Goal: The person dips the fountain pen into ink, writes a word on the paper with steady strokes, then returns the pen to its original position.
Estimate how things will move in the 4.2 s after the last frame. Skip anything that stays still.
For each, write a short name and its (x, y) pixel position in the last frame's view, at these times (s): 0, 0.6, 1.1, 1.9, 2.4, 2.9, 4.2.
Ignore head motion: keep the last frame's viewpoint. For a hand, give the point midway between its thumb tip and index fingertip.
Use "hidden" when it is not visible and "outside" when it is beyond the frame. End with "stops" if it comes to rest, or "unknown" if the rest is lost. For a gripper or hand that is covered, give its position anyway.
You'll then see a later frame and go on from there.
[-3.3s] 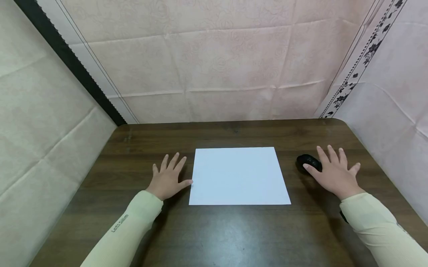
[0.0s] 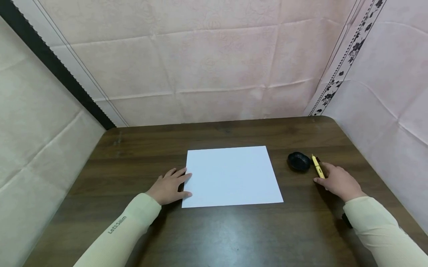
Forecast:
yellow fountain pen: (319, 170) (320, 172) (321, 172) (319, 165) (317, 161) (317, 161) (315, 165)

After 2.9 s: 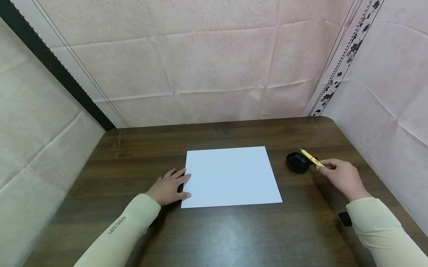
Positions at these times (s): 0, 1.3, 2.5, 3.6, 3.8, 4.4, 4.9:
yellow fountain pen: (315, 161) (313, 165) (313, 163) (315, 158) (317, 155) (316, 150) (310, 145)
right hand: (317, 165) (315, 168) (313, 165) (314, 158) (315, 155) (315, 151) (309, 145)

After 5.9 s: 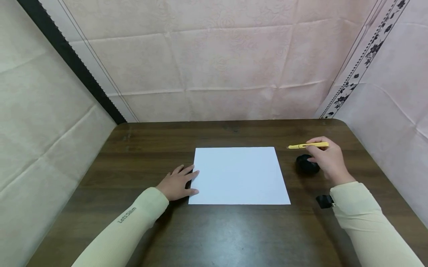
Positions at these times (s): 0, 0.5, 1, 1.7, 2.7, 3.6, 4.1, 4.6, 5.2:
yellow fountain pen: (308, 145) (298, 145) (289, 146) (276, 146) (257, 148) (243, 151) (239, 152) (236, 153) (235, 153)
right hand: (306, 144) (297, 143) (288, 144) (274, 144) (256, 147) (241, 150) (236, 150) (233, 152) (232, 152)

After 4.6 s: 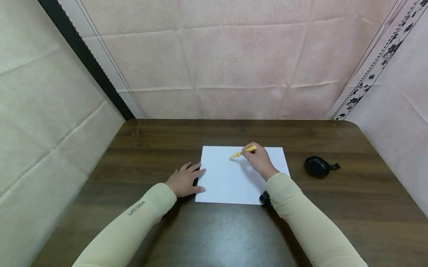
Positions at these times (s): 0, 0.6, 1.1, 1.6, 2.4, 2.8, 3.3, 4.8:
yellow fountain pen: (243, 152) (242, 152) (244, 152) (247, 152) (255, 152) (260, 152) (266, 153) (269, 150)
right hand: (241, 151) (240, 151) (242, 152) (245, 151) (253, 152) (259, 152) (265, 152) (268, 149)

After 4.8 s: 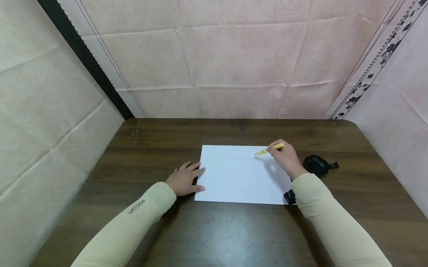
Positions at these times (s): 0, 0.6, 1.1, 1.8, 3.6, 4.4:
yellow fountain pen: (269, 149) (262, 146) (258, 145) (255, 144) (255, 148) (254, 150)
right hand: (268, 148) (260, 145) (257, 144) (253, 143) (254, 146) (253, 149)

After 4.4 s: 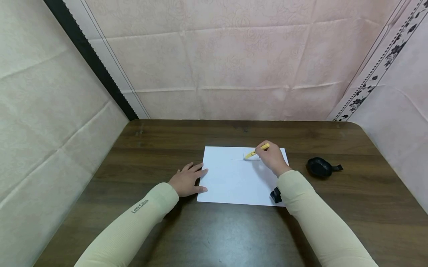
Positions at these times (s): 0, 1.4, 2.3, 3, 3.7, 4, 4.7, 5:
yellow fountain pen: (257, 151) (255, 158) (252, 161) (251, 163) (248, 166) (247, 166) (254, 157) (255, 157)
right hand: (255, 150) (253, 156) (251, 160) (249, 161) (246, 164) (245, 165) (253, 156) (253, 155)

